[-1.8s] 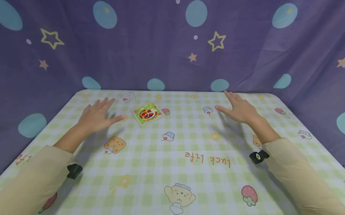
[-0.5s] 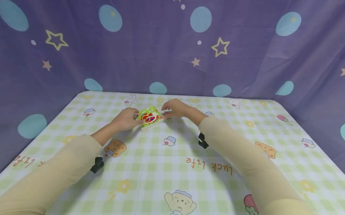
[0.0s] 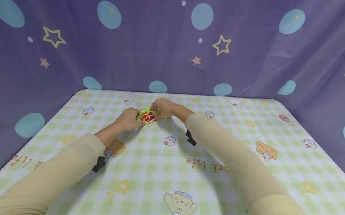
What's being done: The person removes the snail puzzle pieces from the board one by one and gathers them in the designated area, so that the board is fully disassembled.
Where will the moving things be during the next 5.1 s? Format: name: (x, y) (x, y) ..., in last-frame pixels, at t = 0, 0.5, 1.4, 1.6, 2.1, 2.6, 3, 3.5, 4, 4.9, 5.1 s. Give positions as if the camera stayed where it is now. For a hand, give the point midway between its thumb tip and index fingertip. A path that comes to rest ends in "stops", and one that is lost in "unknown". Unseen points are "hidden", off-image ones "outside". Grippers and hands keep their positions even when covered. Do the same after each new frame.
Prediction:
wooden snail puzzle board: (148, 116) (151, 119) (167, 131) (171, 137) (175, 147) (177, 149) stops
green edge puzzle piece with red tip: (146, 110) (150, 112) (165, 123) (170, 128) (175, 137) (176, 139) stops
green corner puzzle piece with pink flower: hidden hidden hidden (163, 128) (168, 136) stops
left hand: (138, 118) (141, 120) (155, 132) (159, 137) (163, 146) (163, 149) (166, 148) (175, 154) stops
right hand: (149, 114) (155, 118) (171, 133) (174, 139) (179, 150) (181, 151) (183, 146) (181, 143) stops

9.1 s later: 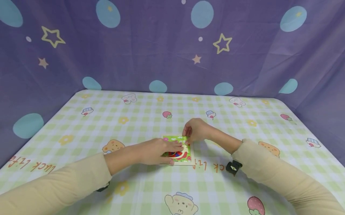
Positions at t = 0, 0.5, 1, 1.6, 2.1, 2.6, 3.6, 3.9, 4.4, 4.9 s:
green corner puzzle piece with white marks: (184, 140) (184, 140) (184, 140) (184, 139) (184, 138) (188, 138) (226, 135) (230, 136) stops
right hand: (182, 141) (181, 141) (181, 140) (180, 138) (179, 137) (184, 137) (221, 133) (225, 134) stops

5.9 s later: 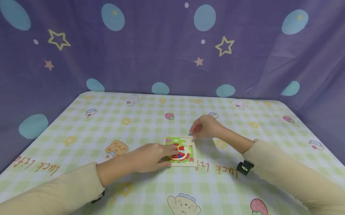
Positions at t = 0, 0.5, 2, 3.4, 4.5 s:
green edge puzzle piece with red tip: (179, 141) (179, 141) (179, 141) (178, 141) (192, 132)
right hand: (189, 136) (179, 141) (177, 139) (177, 139) (188, 129)

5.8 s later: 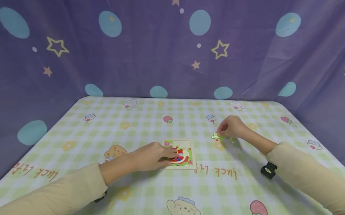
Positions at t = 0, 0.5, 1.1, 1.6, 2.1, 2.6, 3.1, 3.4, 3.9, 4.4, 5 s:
right hand: (214, 135) (214, 135) (210, 135) (189, 138) (171, 143) (169, 145) (170, 143) (171, 141) (167, 142) (163, 142) (164, 141)

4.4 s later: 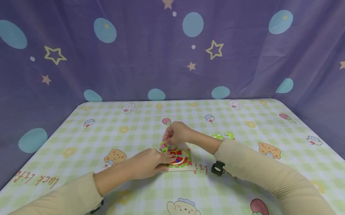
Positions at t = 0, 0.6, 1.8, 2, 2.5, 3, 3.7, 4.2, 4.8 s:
green corner puzzle piece with pink flower: (165, 146) (165, 146) (198, 140) (201, 138) (202, 137) (203, 137) hidden hidden hidden
right hand: (161, 144) (162, 143) (195, 137) (197, 136) (198, 135) (197, 134) (181, 152) stops

